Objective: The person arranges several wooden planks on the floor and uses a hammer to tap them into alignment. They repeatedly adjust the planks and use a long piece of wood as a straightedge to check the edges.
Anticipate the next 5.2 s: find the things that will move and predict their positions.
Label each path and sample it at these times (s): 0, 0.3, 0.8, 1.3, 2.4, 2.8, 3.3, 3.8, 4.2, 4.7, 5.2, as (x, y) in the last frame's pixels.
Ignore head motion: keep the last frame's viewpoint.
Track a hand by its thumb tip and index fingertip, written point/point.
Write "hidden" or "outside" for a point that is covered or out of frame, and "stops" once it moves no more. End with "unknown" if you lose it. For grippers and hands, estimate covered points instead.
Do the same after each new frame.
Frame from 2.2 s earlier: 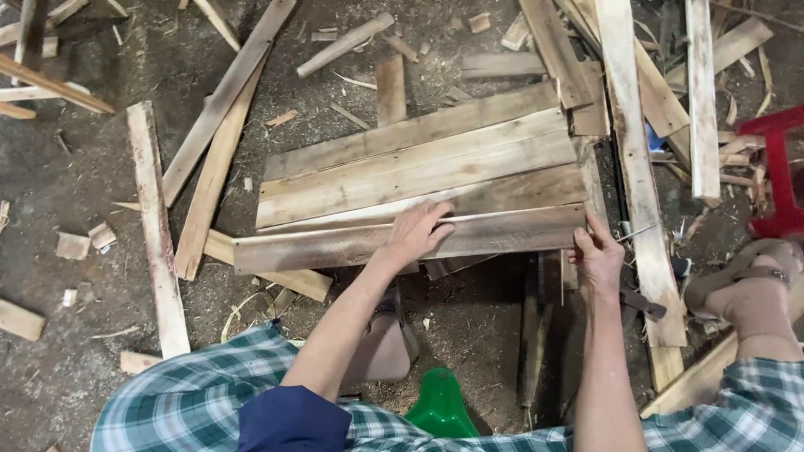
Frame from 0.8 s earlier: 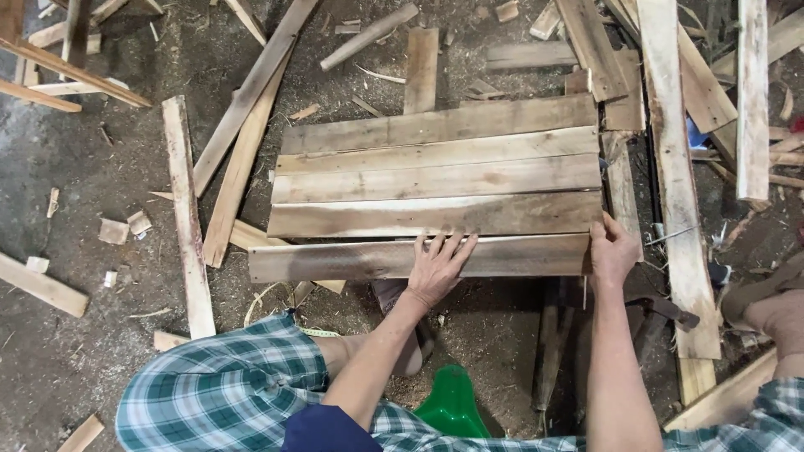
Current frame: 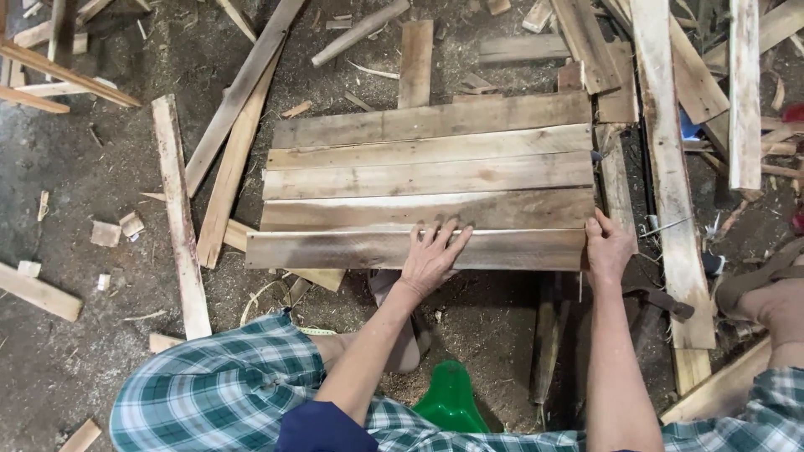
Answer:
narrow pale straightedge board: (593, 169) (593, 169) (668, 167) (651, 188) (756, 128) (741, 129) (729, 124) (702, 120) (686, 116) (680, 113) (680, 112)
left hand: (455, 267)/(472, 226) (448, 266)/(464, 225) (441, 269)/(460, 226) (439, 270)/(461, 226) (438, 268)/(458, 225) (443, 268)/(458, 226) stops
right hand: (591, 221)/(598, 210) (596, 234)/(597, 237) (535, 263)/(563, 256) (580, 254)/(584, 253) (594, 228)/(601, 207) (589, 230)/(598, 207) stops

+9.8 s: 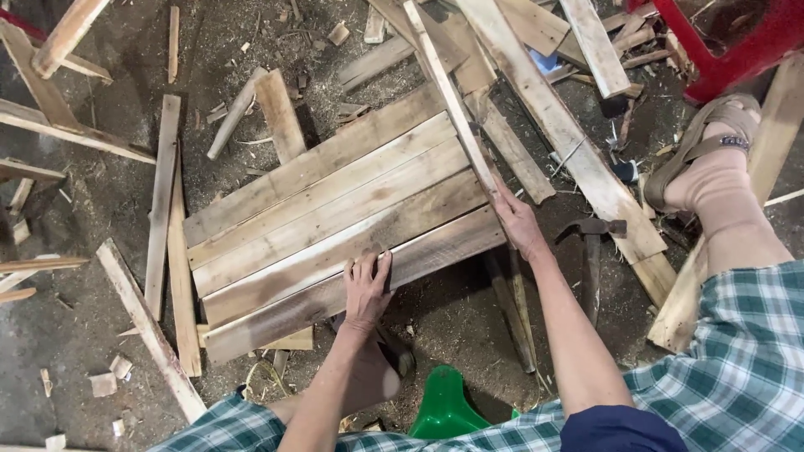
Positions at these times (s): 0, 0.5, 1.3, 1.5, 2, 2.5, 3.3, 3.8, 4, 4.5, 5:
left hand: (390, 293)/(391, 252) (393, 290)/(390, 251) (392, 291)/(391, 250) (393, 291)/(391, 250) (392, 289)/(388, 250) (391, 290)/(381, 253) (387, 290)/(384, 260) (365, 280)/(363, 259) (365, 282)/(358, 256) (370, 295)/(360, 255) (372, 295)/(360, 258)

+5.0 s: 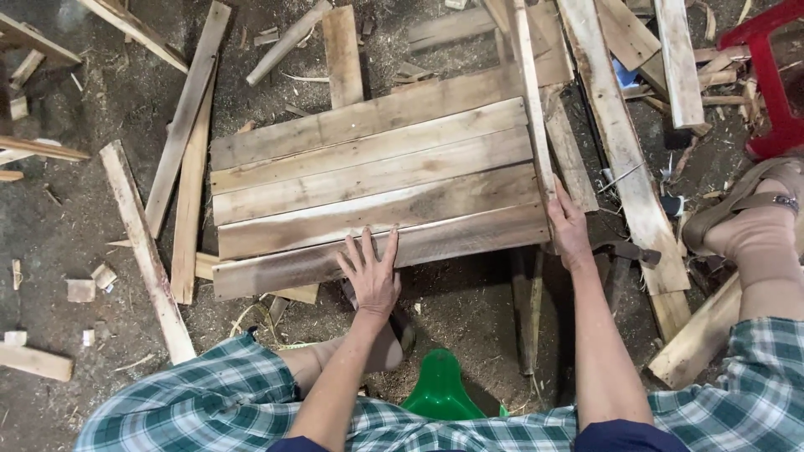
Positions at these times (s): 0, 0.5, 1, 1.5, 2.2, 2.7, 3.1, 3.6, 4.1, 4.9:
left hand: (395, 269)/(396, 230) (409, 266)/(400, 230) (414, 266)/(402, 228) (409, 264)/(385, 224) stops

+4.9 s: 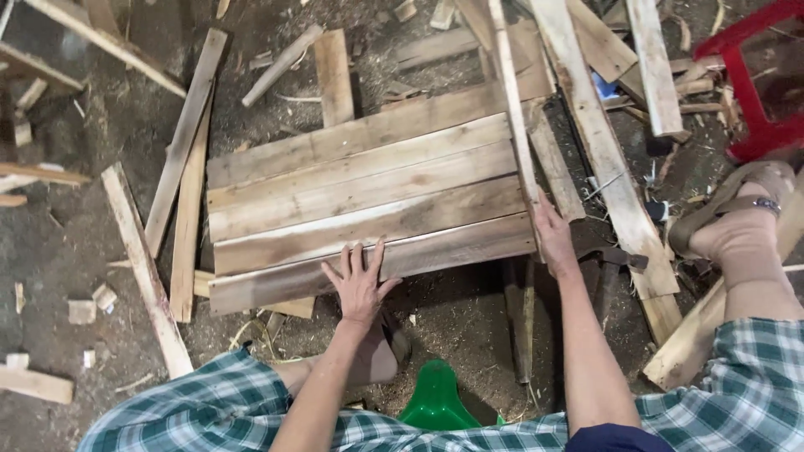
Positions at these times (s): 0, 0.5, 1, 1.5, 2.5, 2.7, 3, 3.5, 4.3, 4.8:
narrow pale straightedge board: (515, 110) (517, 108) (518, 111) (520, 114) (530, 131) stops
left hand: (397, 280)/(383, 238) (397, 279)/(384, 241) (397, 280)/(383, 241) (385, 266)/(383, 241) (391, 265)/(386, 241) (392, 264)/(385, 239) (391, 264)/(363, 234) (352, 269)/(361, 245) (348, 259)/(357, 239) (345, 285)/(337, 240)
right hand: (538, 209)/(537, 192) (536, 209)/(535, 190) (537, 211)/(536, 190) (537, 210)/(536, 188) (411, 250)/(406, 215) (421, 281)/(394, 247) (432, 261)/(390, 251) (434, 258)/(389, 249) (434, 258)/(391, 248) (427, 251)/(389, 244)

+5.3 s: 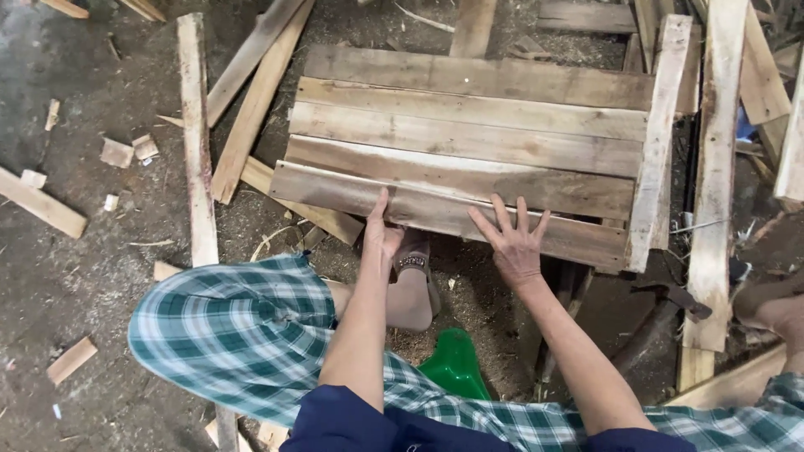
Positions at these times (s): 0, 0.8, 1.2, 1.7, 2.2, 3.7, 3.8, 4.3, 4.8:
dark brown-grey plank: (447, 213) (444, 215) (445, 217) (448, 219) (455, 219) (457, 212) (461, 211) (478, 203) (491, 203)
brown plank with white edge: (457, 173) (457, 173) (457, 173) (453, 179) (458, 179) (456, 172) (460, 171) (467, 166) (478, 164)
pale yellowish plank: (470, 108) (470, 108) (470, 108) (465, 110) (469, 110) (463, 107) (461, 106) (448, 101) (464, 98)
weathered grey-brown plank: (477, 78) (477, 78) (477, 78) (472, 80) (475, 79) (466, 78) (464, 78) (441, 72) (459, 67)
tan support board: (472, 28) (472, 28) (472, 28) (470, 38) (468, 32) (455, 22) (452, 21) (412, 18) (431, 19)
left hand: (385, 189)/(390, 192) (394, 201)/(386, 200) (392, 202)/(385, 199) (395, 202)/(386, 200) (395, 204)/(386, 203) (395, 197)/(387, 198) (396, 193)/(386, 198) (413, 192)/(401, 220) (425, 203)/(421, 209)
right hand: (495, 224)/(472, 208) (548, 292)/(541, 281) (576, 255)/(573, 251) (520, 243)/(525, 231) (541, 233)/(538, 218) (453, 226)/(443, 225) (457, 223)/(446, 221) (483, 218)/(480, 225) (488, 216)/(482, 223)

